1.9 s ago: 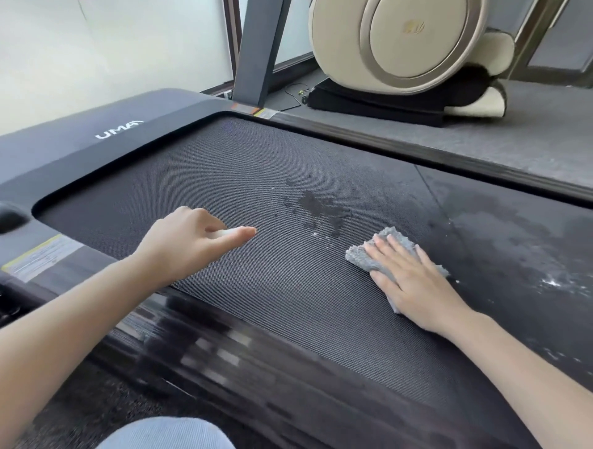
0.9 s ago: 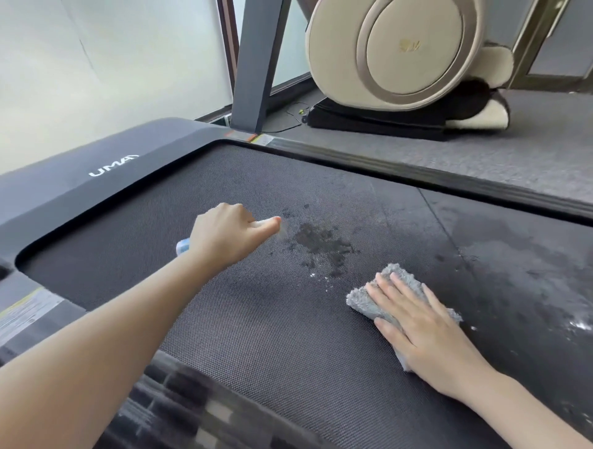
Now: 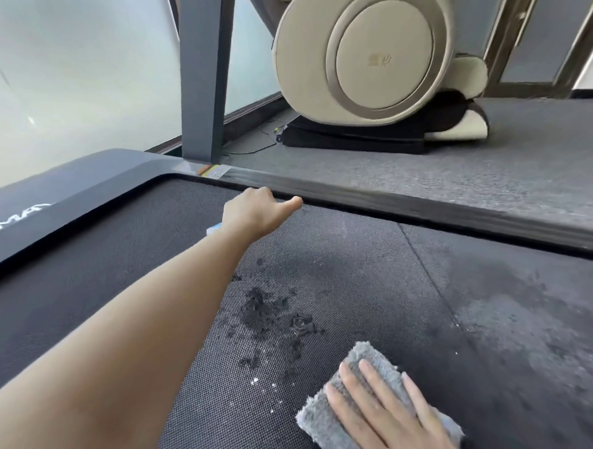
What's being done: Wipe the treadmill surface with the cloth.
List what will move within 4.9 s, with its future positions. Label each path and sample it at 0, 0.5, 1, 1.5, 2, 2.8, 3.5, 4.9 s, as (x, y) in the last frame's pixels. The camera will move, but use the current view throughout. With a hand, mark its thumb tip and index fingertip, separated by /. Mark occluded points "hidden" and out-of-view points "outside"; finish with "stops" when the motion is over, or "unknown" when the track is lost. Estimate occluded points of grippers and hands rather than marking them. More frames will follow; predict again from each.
gray fluffy cloth: (366, 403) (367, 409) (364, 412) (368, 413) outside (444, 434) (119, 404) (228, 259)
small white and blue spray bottle: (217, 229) (250, 240) (291, 254) (260, 287) (254, 397) outside (40, 368) hidden
left hand: (302, 195)/(271, 220) (362, 226)/(313, 266) (398, 219)/(353, 249) (375, 259)/(319, 280) (315, 376)/(243, 414) outside (99, 353)/(27, 390) (110, 327)/(35, 369)
right hand: (350, 423)/(332, 364) (339, 440)/(330, 382) outside/(329, 389) (342, 447)/(332, 387) outside/(362, 395) (412, 448)/(400, 379) (112, 441)/(88, 396) (223, 273)/(218, 247)

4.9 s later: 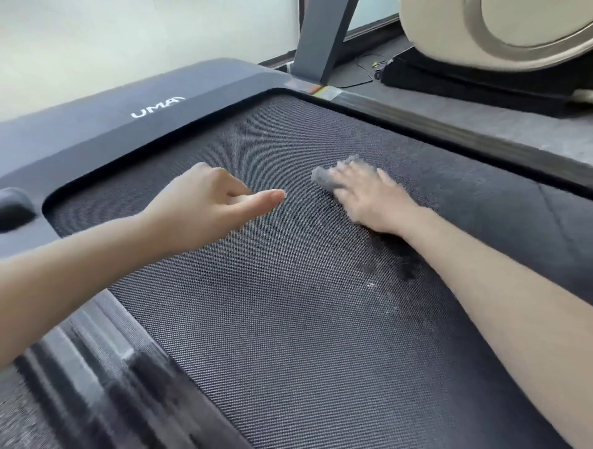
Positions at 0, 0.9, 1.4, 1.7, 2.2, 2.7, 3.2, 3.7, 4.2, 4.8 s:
gray fluffy cloth: (343, 178) (312, 203) (281, 283) (395, 209) (418, 203) (406, 193) (256, 254) (250, 285) (330, 201) (333, 189)
left hand: (284, 194)/(213, 217) (262, 190)/(191, 216) (263, 186)/(202, 215) (305, 180)/(245, 216) (307, 163)/(253, 207) (310, 188)/(246, 204) (272, 168)/(209, 199) (262, 168)/(205, 208) (241, 178)/(181, 213) (239, 191)/(184, 229)
right hand: (338, 189)/(333, 165) (306, 216)/(303, 187) (274, 311)/(256, 264) (385, 217)/(379, 190) (405, 211)/(404, 185) (389, 195)/(393, 174) (253, 272)/(240, 231) (243, 317)/(225, 268) (312, 215)/(312, 187) (314, 198)/(317, 174)

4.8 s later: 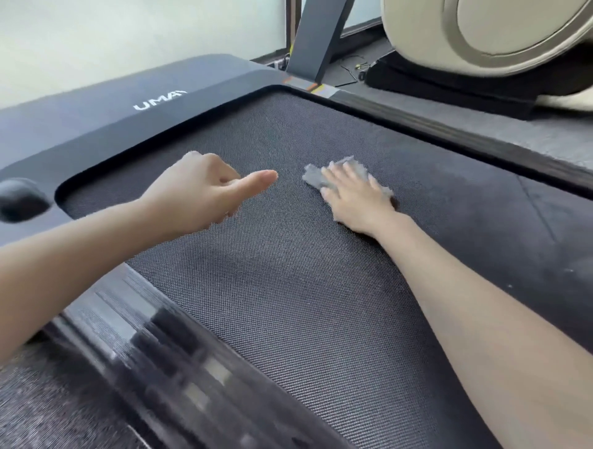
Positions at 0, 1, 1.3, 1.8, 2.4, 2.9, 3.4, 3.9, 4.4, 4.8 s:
gray fluffy cloth: (339, 180) (347, 371) (386, 285) (436, 181) (478, 168) (478, 188) (391, 350) (500, 240) (436, 378) (531, 297)
left hand: (277, 174)/(215, 213) (384, 219)/(288, 255) (425, 215)/(328, 255) (457, 184)/(374, 223) (469, 181)/(380, 216) (439, 194)/(356, 234) (438, 190)/(345, 232) (456, 200)/(364, 249) (446, 238)/(350, 277) (430, 256)/(342, 285)
right hand: (322, 187)/(323, 166) (351, 420)/(313, 361) (385, 311)/(360, 266) (429, 187)/(422, 167) (468, 168)/(467, 154) (461, 188)/(459, 170) (403, 391)/(368, 342) (483, 243)/(474, 215) (445, 423)/(403, 364) (523, 312)/(494, 263)

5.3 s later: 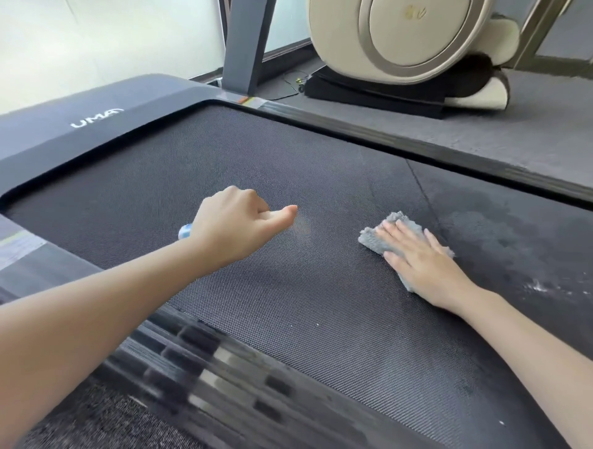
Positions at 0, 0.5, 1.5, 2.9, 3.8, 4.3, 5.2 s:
gray fluffy cloth: (397, 241) (351, 206) (293, 266) (300, 278) (317, 202) (301, 252) (366, 219)
small white and blue spray bottle: (259, 217) (253, 218) (259, 212) (247, 206) (240, 210) (246, 210) (282, 222)
left hand: (296, 211)/(243, 231) (292, 212)/(238, 235) (300, 205)/(240, 227) (282, 205)/(230, 226) (275, 207)/(218, 230) (282, 209)/(222, 227) (312, 224)/(256, 230)
right hand: (386, 249)/(375, 224) (333, 210)/(333, 191) (290, 289)/(272, 256) (292, 308)/(273, 269) (308, 212)/(307, 190) (301, 264)/(285, 234) (355, 227)/(353, 203)

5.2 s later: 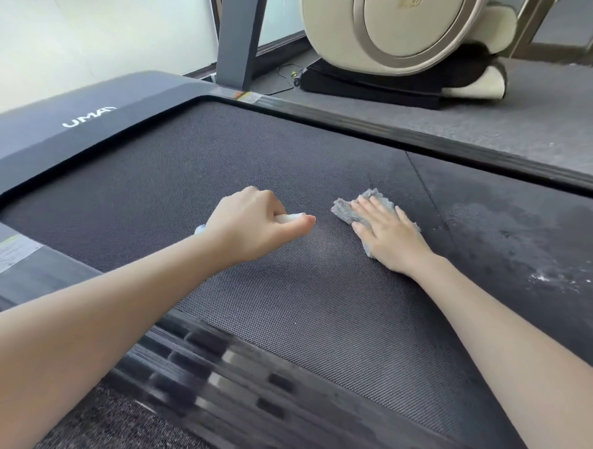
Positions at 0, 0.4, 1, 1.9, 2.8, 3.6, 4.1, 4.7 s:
gray fluffy cloth: (367, 213) (368, 213) (317, 210) (356, 211) (390, 205) (334, 328) (335, 297) (430, 208)
small white and blue spray bottle: (283, 218) (263, 202) (253, 196) (237, 207) (237, 207) (263, 180) (306, 152) (332, 163)
left hand: (314, 219)/(257, 227) (294, 198)/(241, 214) (286, 190)/(233, 217) (274, 205)/(215, 224) (283, 202)/(216, 234) (297, 177)/(243, 200) (332, 145)/(290, 174) (352, 160)/(313, 187)
right hand: (356, 221)/(354, 198) (356, 223)/(353, 198) (298, 220)/(299, 197) (345, 221)/(339, 198) (377, 203)/(378, 186) (330, 367)/(302, 327) (329, 317)/(309, 283) (421, 210)/(419, 191)

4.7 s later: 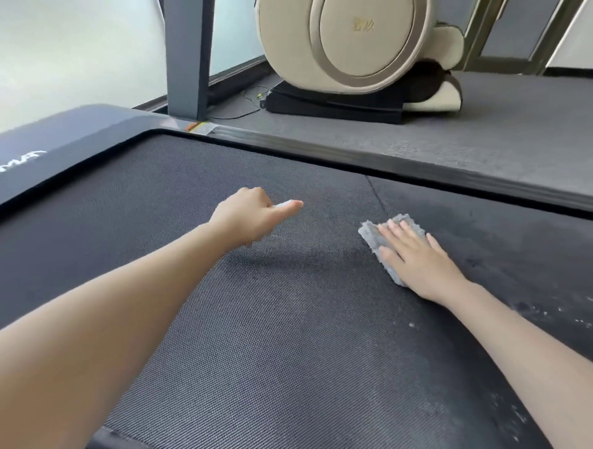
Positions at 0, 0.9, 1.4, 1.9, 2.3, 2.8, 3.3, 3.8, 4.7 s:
gray fluffy cloth: (393, 241) (391, 218) (271, 239) (272, 233) (280, 228) (376, 199) (273, 275) (420, 230) (463, 399)
small white and blue spray bottle: (280, 205) (262, 188) (251, 193) (248, 197) (231, 194) (232, 197) (239, 210) (230, 237) (326, 291)
left hand: (301, 200)/(262, 232) (282, 181)/(248, 210) (277, 190)/(231, 208) (274, 195)/(227, 213) (260, 191)/(210, 209) (259, 194)/(212, 214) (270, 204)/(220, 228) (266, 236)/(213, 258) (375, 292)/(305, 317)
right hand: (383, 245)/(380, 222) (378, 217)/(381, 200) (268, 251)/(257, 221) (266, 243)/(256, 215) (273, 242)/(262, 217) (363, 198)/(367, 188) (270, 302)/(253, 269) (409, 227)/(412, 213) (463, 439)/(425, 373)

